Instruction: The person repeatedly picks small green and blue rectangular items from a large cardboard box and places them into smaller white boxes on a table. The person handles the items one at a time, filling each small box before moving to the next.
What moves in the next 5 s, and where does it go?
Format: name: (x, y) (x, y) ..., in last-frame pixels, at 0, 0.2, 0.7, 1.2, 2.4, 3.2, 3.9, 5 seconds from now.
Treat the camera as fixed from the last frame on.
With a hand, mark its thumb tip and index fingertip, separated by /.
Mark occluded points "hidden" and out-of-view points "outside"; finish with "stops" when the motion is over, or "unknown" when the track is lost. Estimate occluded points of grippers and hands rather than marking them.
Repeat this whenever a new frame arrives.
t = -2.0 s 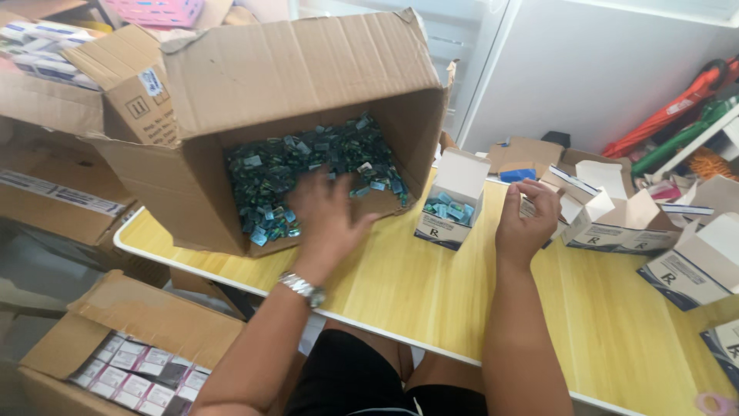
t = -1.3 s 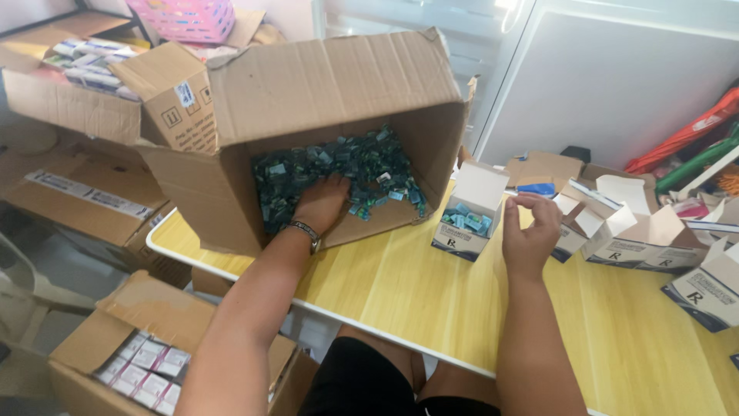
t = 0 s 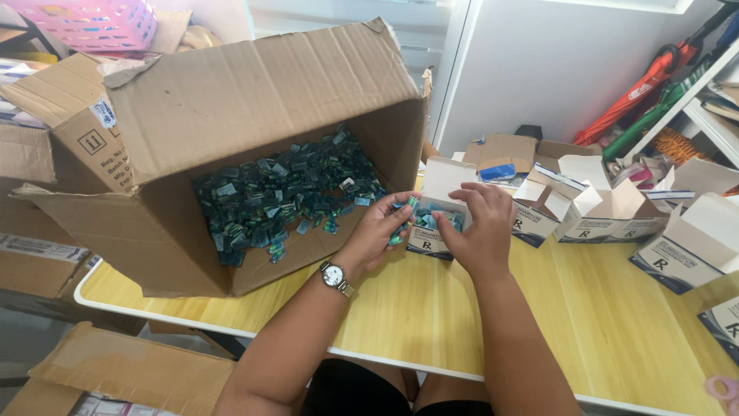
handful of green and blue blister packets: (400, 223) (402, 226) (402, 226) (401, 234) (400, 248) (395, 240) (399, 238) (398, 230)
left hand: (409, 207)/(418, 198) (412, 208)/(422, 199) (411, 207)/(423, 200) (412, 214)/(430, 205) (415, 215)/(434, 207) (406, 206)/(429, 209) (411, 210)/(425, 199) (402, 201)/(420, 203)
right hand: (439, 214)/(453, 199) (419, 225)/(434, 200) (436, 217)/(447, 190) (447, 207)/(446, 199) (409, 241)/(416, 226) (402, 245)/(409, 229) (446, 211)/(454, 208) (402, 249)/(405, 231)

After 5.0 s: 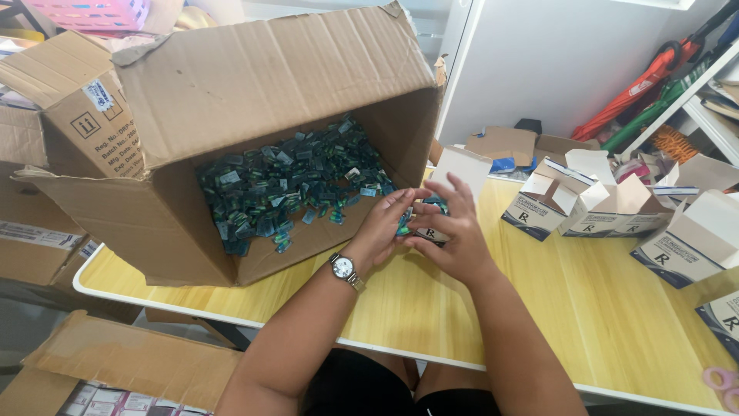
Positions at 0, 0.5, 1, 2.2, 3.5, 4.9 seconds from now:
left hand: (410, 190)/(428, 194) (403, 188)/(414, 199) (400, 187)/(424, 205) (418, 213)/(422, 202) (415, 209)/(424, 189) (393, 180)/(382, 161)
right hand: (411, 239)/(414, 221) (450, 202)/(462, 194) (406, 238)/(411, 213) (447, 206)/(458, 179) (442, 211)/(450, 186) (435, 214)/(454, 187)

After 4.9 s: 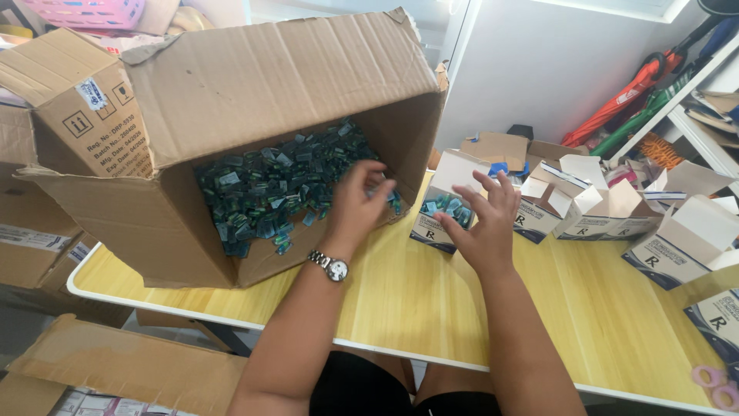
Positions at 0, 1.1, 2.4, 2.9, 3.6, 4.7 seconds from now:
handful of green and blue blister packets: (379, 188) (382, 200) (413, 214) (412, 213) (410, 213) (406, 215)
left hand: (395, 183)/(383, 165) (376, 177)/(384, 180) (413, 198)/(421, 205) (414, 199)/(423, 204) (420, 200)/(420, 205) (397, 192)/(409, 190)
right hand: (436, 217)/(455, 191) (414, 228)/(420, 209) (433, 218)/(432, 215) (425, 222)/(430, 212) (442, 210)/(454, 199) (420, 233)/(431, 203)

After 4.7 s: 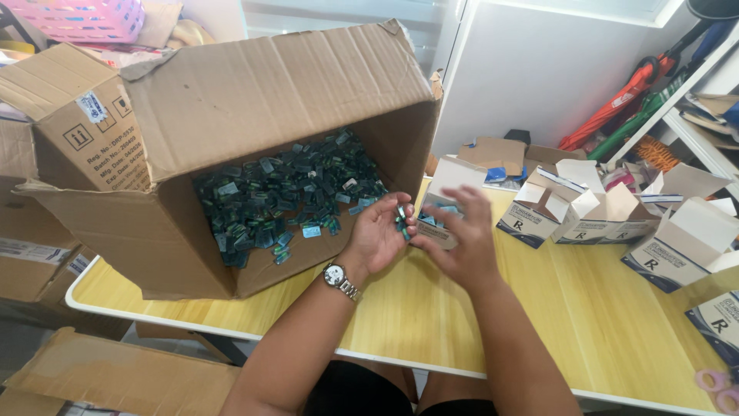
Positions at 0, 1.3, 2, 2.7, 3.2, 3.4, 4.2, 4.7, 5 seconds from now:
small white and blue Rx medicine box: (440, 220) (442, 227) (449, 238) (447, 239) (455, 242) (455, 238) outside outside outside
left hand: (394, 200)/(406, 197) (412, 233)/(407, 186) (434, 248)/(435, 214) (433, 248)/(432, 211) (434, 252)/(439, 219) (427, 250)/(435, 220) (436, 248)/(437, 241) (431, 251)/(432, 243) (430, 253)/(430, 245)
right hand: (417, 240)/(427, 210) (467, 206)/(465, 190) (481, 212)/(458, 210) (440, 236)/(439, 227) (444, 236)/(438, 230) (435, 265)/(444, 235) outside outside (538, 239)/(561, 207)

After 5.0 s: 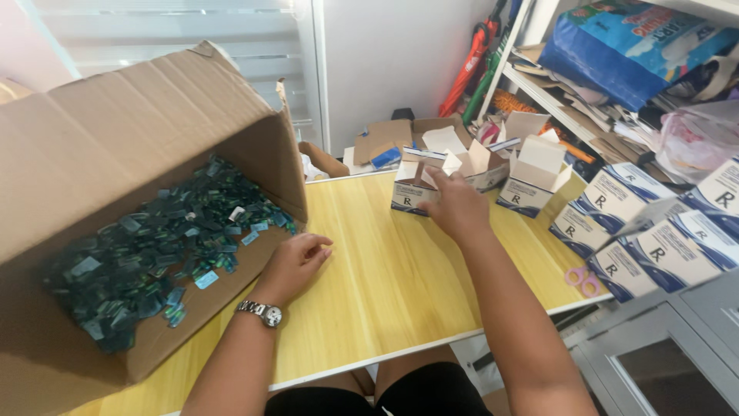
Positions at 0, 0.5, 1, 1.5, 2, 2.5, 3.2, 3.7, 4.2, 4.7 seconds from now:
small white and blue Rx medicine box: (416, 185) (325, 200) (318, 218) (328, 223) (333, 225) (329, 228) (323, 229) (331, 237) (334, 237) (328, 242)
left hand: (329, 250)/(328, 244) (330, 243)/(326, 204) (318, 239)/(288, 212) (322, 237)/(287, 232) (323, 238)/(291, 204) (332, 251)/(295, 198) (326, 238)/(289, 206) (310, 242)/(279, 197) (251, 230)/(208, 213) (214, 221)/(212, 213)
right hand: (421, 206)/(430, 173) (342, 215)/(341, 202) (328, 236)/(325, 207) (333, 246)/(339, 201) (341, 251)/(347, 204) (350, 222)/(349, 222) (333, 234)/(346, 202) (343, 247)/(357, 181) (348, 249)/(359, 188) (343, 265)/(340, 223)

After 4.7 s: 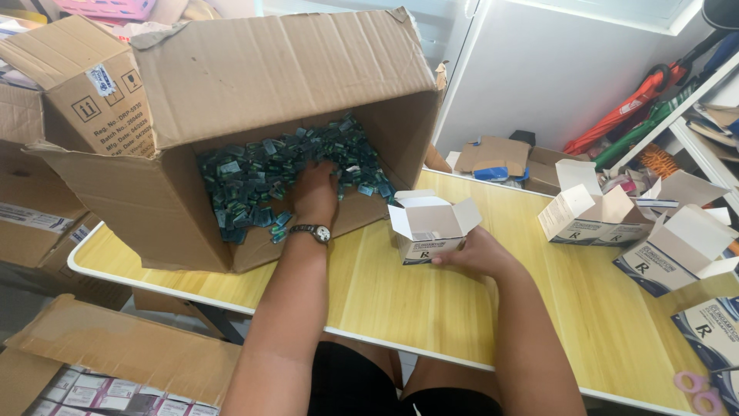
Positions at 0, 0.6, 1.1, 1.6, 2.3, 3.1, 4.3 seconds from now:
small white and blue Rx medicine box: (431, 235) (428, 236) (428, 236) (428, 236) (434, 227) (433, 211) (433, 211)
handful of green and blue blister packets: (323, 168) (345, 177) (388, 213) (384, 205) (383, 205) (397, 216) (395, 216)
left hand: (333, 178)/(334, 170) (344, 155)/(350, 158) (398, 192)/(403, 196) (389, 185)/(401, 187) (388, 184)/(403, 185) (405, 197)/(418, 201) (402, 194)/(420, 200)
right hand: (434, 262)/(443, 221) (481, 198)/(491, 185) (405, 194)/(405, 182) (438, 244)/(439, 221) (431, 232)/(440, 229) (415, 215)/(419, 204) (446, 199)/(451, 190)

